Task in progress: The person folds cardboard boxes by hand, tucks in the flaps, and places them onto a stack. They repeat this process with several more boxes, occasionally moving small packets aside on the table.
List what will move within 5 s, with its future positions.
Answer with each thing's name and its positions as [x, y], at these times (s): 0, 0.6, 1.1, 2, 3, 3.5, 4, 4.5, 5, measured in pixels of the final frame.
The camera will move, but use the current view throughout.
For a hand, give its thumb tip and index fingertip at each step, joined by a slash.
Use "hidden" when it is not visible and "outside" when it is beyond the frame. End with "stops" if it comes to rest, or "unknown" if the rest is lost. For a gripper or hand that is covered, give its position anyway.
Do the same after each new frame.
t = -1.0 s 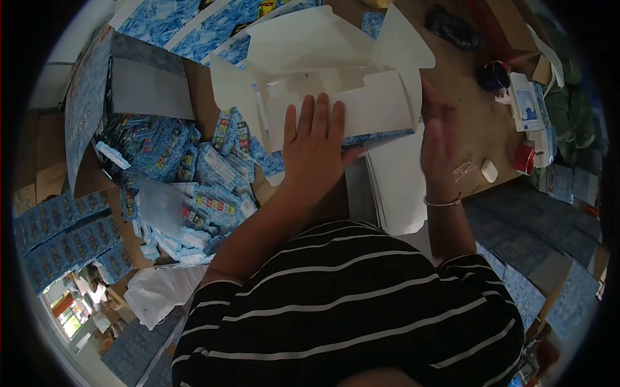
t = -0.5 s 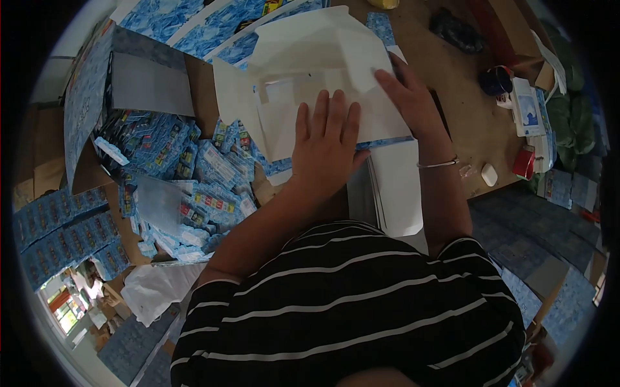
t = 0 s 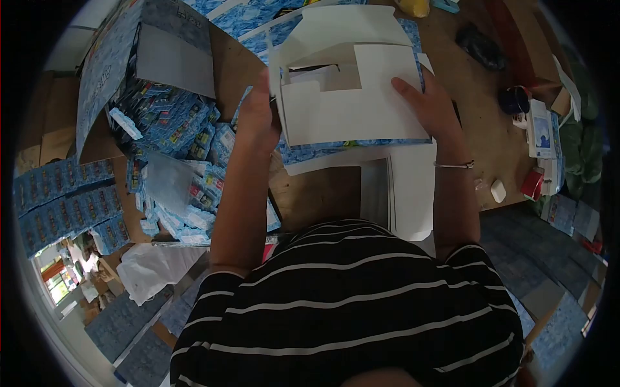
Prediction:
blue printed cardboard box with white interior: [347, 89] [344, 90] [348, 89] [358, 134] [412, 113] [407, 110] [401, 107] [404, 112] [397, 106]
clear plastic bag: hidden hidden hidden hidden hidden [160, 194] [163, 187] [244, 156] [358, 133]
left hand: [261, 71]/[282, 71] [317, 91]/[266, 70] [313, 79]/[265, 46] [361, 121]/[355, 66] [338, 175]/[331, 151] [219, 167]/[196, 159] [204, 186]/[186, 175] [240, 181]/[239, 179] [367, 151]/[372, 142]
right hand: [395, 82]/[408, 70] [384, 88]/[412, 71] [385, 87]/[411, 67] [393, 86]/[400, 70] [527, 185]/[493, 132] [453, 143]/[451, 137] [453, 140]/[449, 134] [455, 142]/[449, 132] [449, 141]/[441, 129]

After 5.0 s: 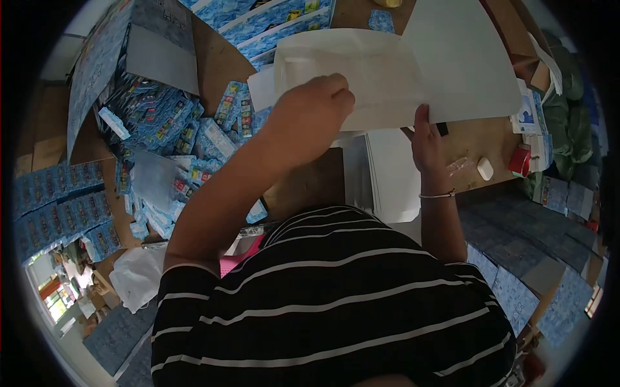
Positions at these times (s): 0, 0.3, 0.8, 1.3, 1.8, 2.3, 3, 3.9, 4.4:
blue printed cardboard box with white interior: [368, 79] [363, 78] [352, 89] [55, 150] hidden hidden hidden hidden hidden
left hand: [337, 112]/[341, 103] [344, 120]/[349, 103] [257, 128]/[253, 108] [70, 237]/[88, 180] unknown
right hand: [422, 105]/[414, 99] [420, 107]/[408, 100] [436, 115]/[418, 112] unknown

